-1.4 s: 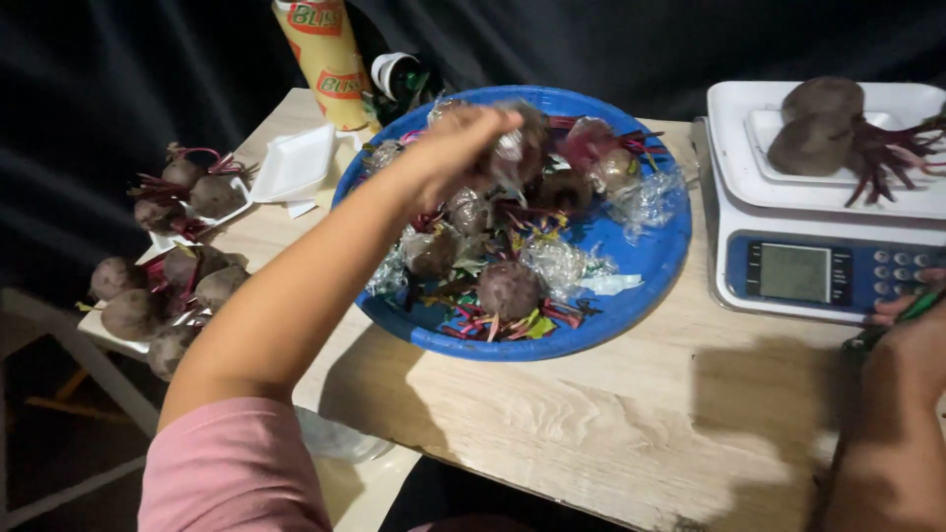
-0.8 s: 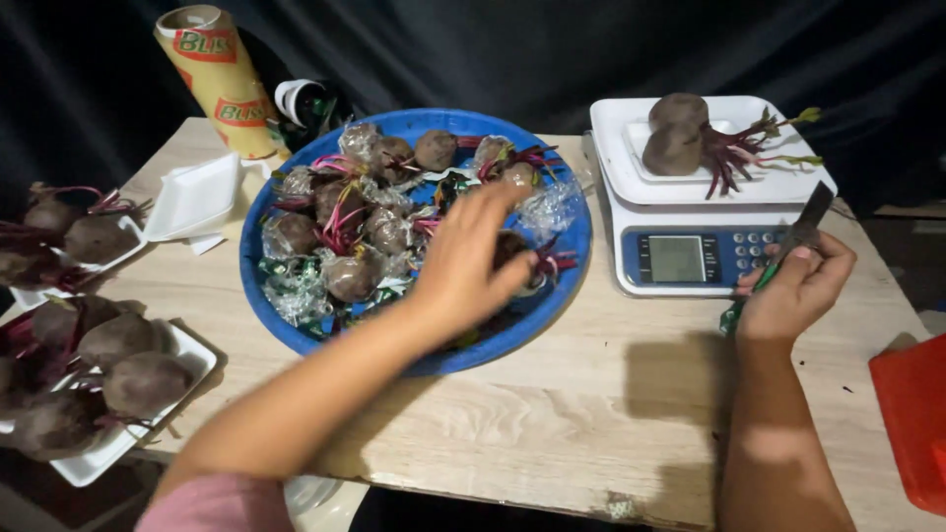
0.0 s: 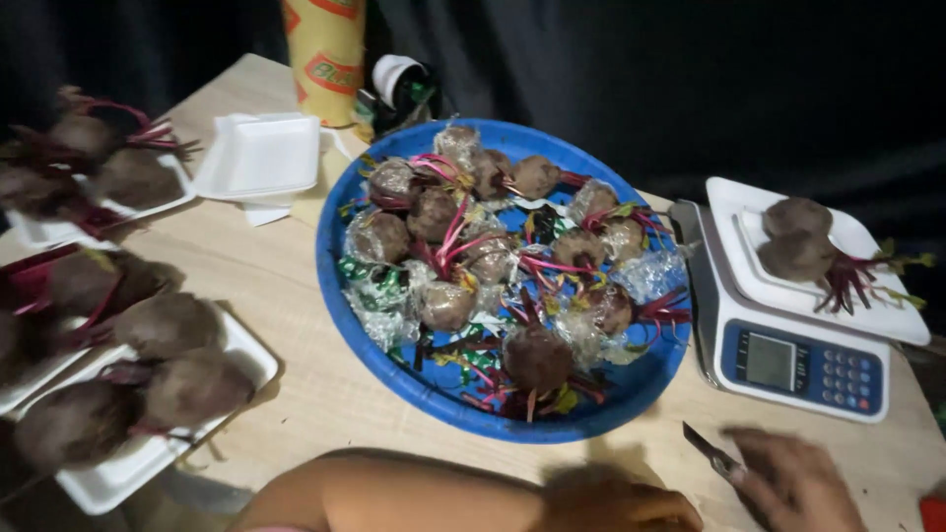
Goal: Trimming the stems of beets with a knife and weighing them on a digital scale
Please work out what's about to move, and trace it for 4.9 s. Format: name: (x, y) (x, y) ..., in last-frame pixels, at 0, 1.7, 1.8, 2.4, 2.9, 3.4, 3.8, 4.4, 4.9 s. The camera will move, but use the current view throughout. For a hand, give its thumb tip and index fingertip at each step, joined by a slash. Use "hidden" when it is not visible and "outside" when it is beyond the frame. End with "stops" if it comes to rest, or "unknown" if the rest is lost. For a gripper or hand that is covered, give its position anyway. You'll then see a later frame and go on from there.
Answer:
beet with long red stems and yellow leaves: (458, 149) (549, 92) (610, 122) (717, 369) (532, 279) (530, 289) (519, 278) (511, 265) (526, 282)
piece of clear plastic wrap: (458, 146) (548, 94) (609, 124) (718, 365) (535, 274) (541, 283) (527, 307) (530, 294) (534, 322)
right hand: (733, 474)/(726, 429) (562, 62)/(545, 70) (633, 93)/(596, 105) (704, 392)/(740, 326) (553, 300)/(567, 253) (577, 298)/(585, 292) (562, 321)/(574, 310) (577, 313)/(581, 316) (592, 306)/(589, 267)

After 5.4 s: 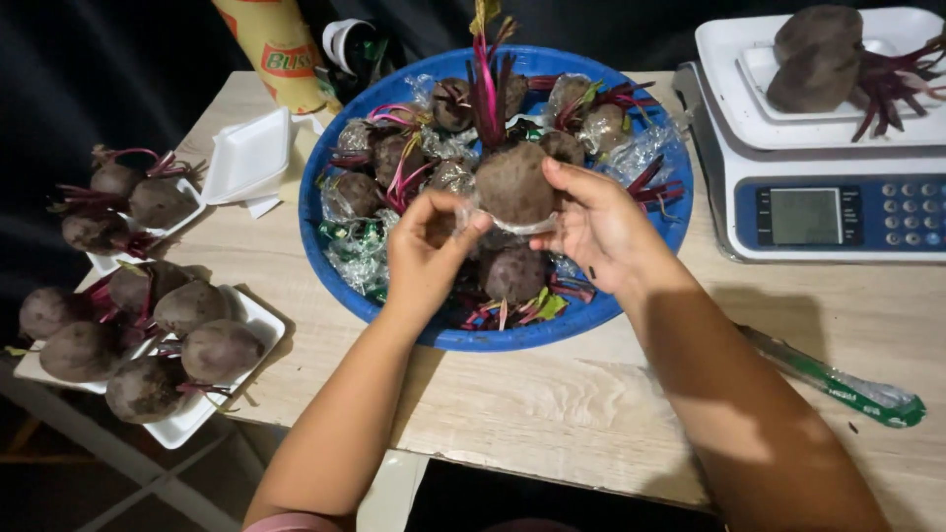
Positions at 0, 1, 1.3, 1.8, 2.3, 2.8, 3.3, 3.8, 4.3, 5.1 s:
beet with long red stems and yellow leaves: (516, 183) (486, 190) (474, 188) (465, 195) (444, 198) (437, 195) (445, 195) (442, 210) (453, 213) (464, 220)
green-handled utility knife: (831, 380) (831, 380) (831, 380) (831, 380) (831, 380) (831, 380) (831, 380) (773, 321) (553, 191) (551, 190)
left hand: (492, 221)/(475, 193) (493, 223)/(472, 184) (462, 211)/(474, 196) (453, 200)/(465, 189) (440, 209)/(441, 187) (426, 202)/(435, 184) (443, 204)/(442, 181) (411, 189)/(473, 187) (415, 186)/(475, 192) (451, 213)/(474, 204)
right hand: (544, 165)/(531, 170) (523, 181)/(518, 159) (545, 220)/(542, 198) (777, 207)/(715, 200) (728, 278)/(746, 236) (534, 264)/(551, 195) (694, 259)/(687, 228) (745, 335)/(737, 283) (534, 185)/(519, 170) (540, 172)/(528, 199)

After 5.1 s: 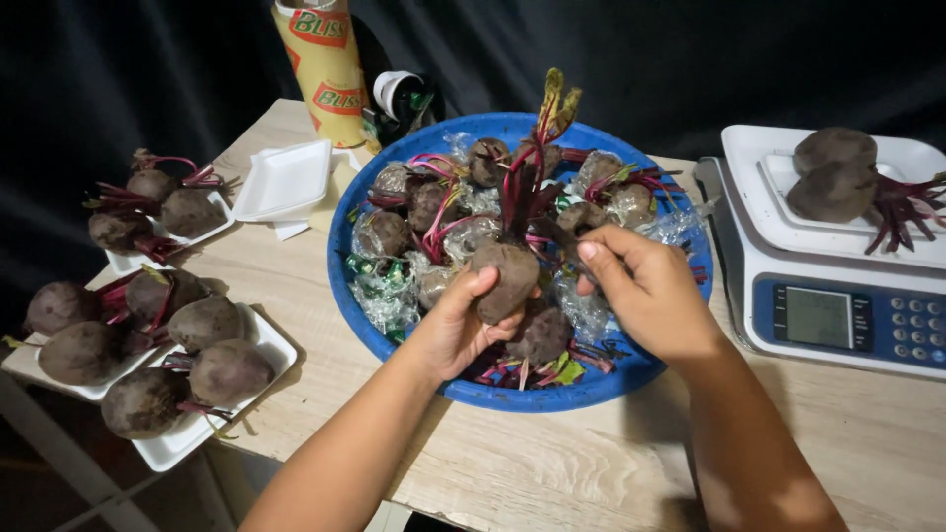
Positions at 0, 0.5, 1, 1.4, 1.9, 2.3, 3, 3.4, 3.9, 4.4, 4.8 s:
beet with long red stems and yellow leaves: (504, 279) (498, 279) (485, 273) (492, 278) (494, 283) (495, 285) (498, 283) (490, 271) stops
green-handled utility knife: (599, 266) (622, 267) (609, 273) (613, 277) (619, 286) (632, 289) (637, 295) (653, 278) (662, 275) (641, 272) (655, 272)
left hand: (494, 271)/(515, 265) (494, 276)/(500, 259) (461, 252)/(501, 261) (479, 268)/(507, 265) (489, 281)/(501, 263) (490, 283)/(500, 270) (496, 282)/(503, 267) (500, 265)/(485, 242) (530, 295)/(477, 231) stops
right hand: (589, 247)/(574, 270) (589, 259)/(573, 265) (563, 278)/(564, 253) (555, 274)/(561, 253) (553, 276)/(561, 259) (553, 278)/(561, 262) (554, 279)/(562, 260) (582, 265)/(585, 249) (611, 259)/(599, 264) (609, 240)/(593, 252) (631, 232)/(615, 235)

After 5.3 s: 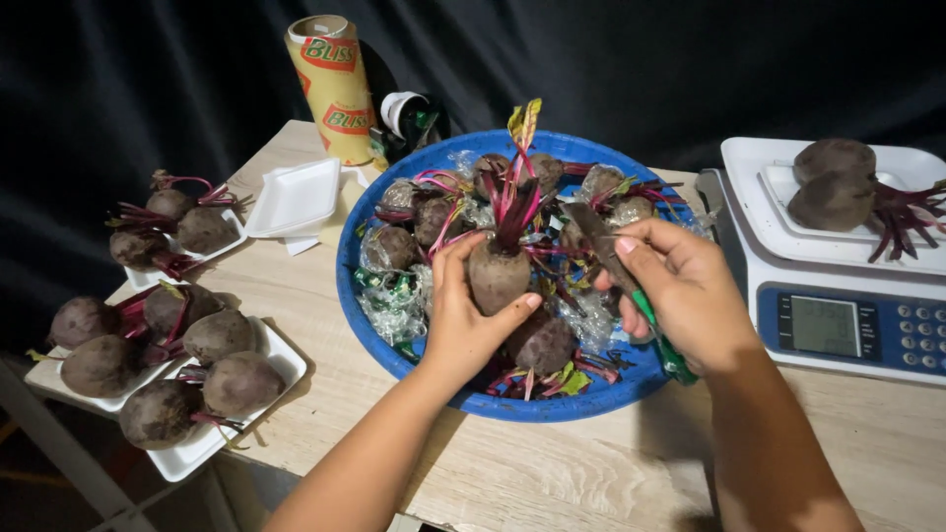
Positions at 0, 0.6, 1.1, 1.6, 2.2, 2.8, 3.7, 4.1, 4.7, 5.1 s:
green-handled utility knife: (631, 290) (631, 288) (597, 296) (586, 293) (576, 321) (585, 293) (566, 286) (566, 286) (572, 288) (574, 288)
left hand: (537, 304)/(482, 234) (539, 313)/(484, 247) (540, 314)/(486, 247) (533, 313)/(492, 243) (521, 309)/(485, 242) (530, 304)/(483, 241) (522, 287)/(477, 230) (522, 288)/(473, 228) (534, 304)/(487, 239) (535, 305)/(492, 238)
right hand: (627, 241)/(605, 247) (626, 237)/(606, 241) (585, 268)/(565, 273) (582, 272)/(564, 271) (564, 274)/(542, 280) (591, 270)/(571, 278) (543, 288)/(537, 268) stops

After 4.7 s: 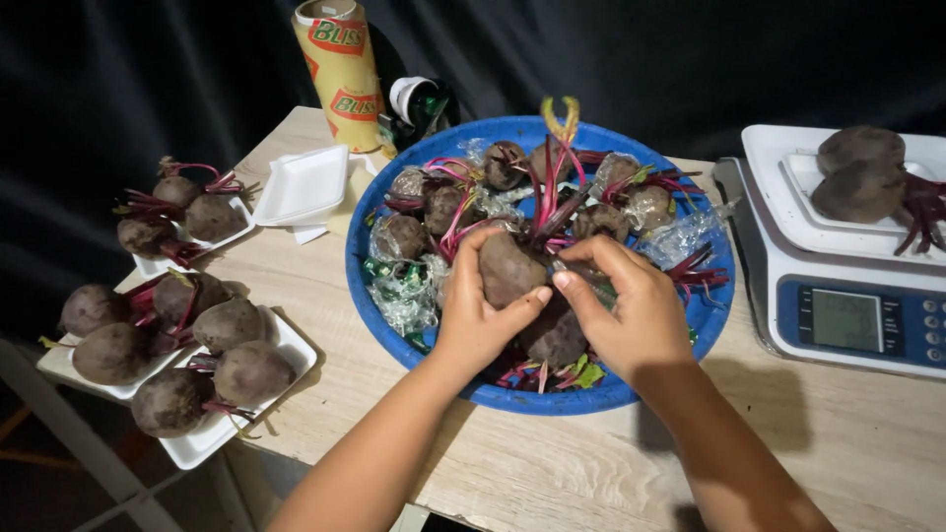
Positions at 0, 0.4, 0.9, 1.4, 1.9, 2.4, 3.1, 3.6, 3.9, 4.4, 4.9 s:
beet with long red stems and yellow leaves: (511, 269) (514, 269) (504, 263) (504, 263) (510, 269) (496, 257) (496, 254) (498, 256) (504, 257) (503, 255) (489, 252)
green-handled utility knife: (591, 281) (593, 281) (599, 280) (595, 281) (583, 277) (640, 248) (607, 263) (619, 275) (618, 279) (619, 276) (640, 271)
left hand: (550, 297)/(502, 229) (551, 298)/(507, 229) (538, 291)/(488, 227) (543, 290)/(490, 229) (548, 298)/(497, 235) (532, 273)/(482, 228) (508, 256)/(485, 226) (540, 283)/(478, 221) (544, 287)/(485, 224) (548, 291)/(483, 223) (455, 232)/(499, 242)
right hand: (562, 276)/(560, 260) (564, 280)/(561, 261) (573, 280)/(569, 256) (566, 273)/(560, 260) (563, 278)/(561, 256) (620, 246)/(615, 231) (588, 270)/(587, 245) (602, 274)/(598, 251) (597, 275)/(594, 259) (603, 277)/(603, 258) (621, 265)/(617, 244)

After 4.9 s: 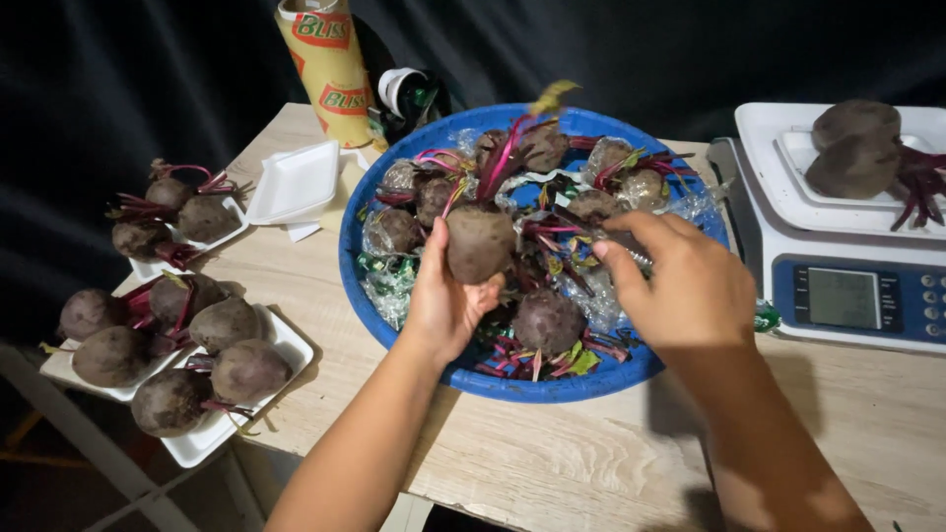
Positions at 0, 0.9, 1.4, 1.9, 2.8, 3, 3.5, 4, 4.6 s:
beet with long red stems and yellow leaves: (479, 242) (495, 255) (505, 262) (508, 269) (502, 264) (501, 257) (498, 261) (492, 259) (501, 269)
green-handled utility knife: (628, 256) (623, 245) (617, 236) (600, 266) (589, 281) (589, 267) (601, 264) (594, 265) (590, 265)
left hand: (443, 223)/(489, 232) (466, 230)/(518, 240) (484, 242)/(514, 257) (491, 251)/(518, 267) (529, 277)/(499, 245) (528, 269)/(499, 240) (497, 252)/(500, 236) (504, 264)/(492, 238) (506, 263)/(503, 244)
right hand: (609, 251)/(605, 230) (617, 221)/(598, 218) (628, 216)/(604, 211) (602, 238)/(579, 240) (587, 250)/(559, 250) (588, 244)/(566, 243) (566, 256)/(559, 235) (557, 261)/(550, 243) (558, 263)/(552, 245)

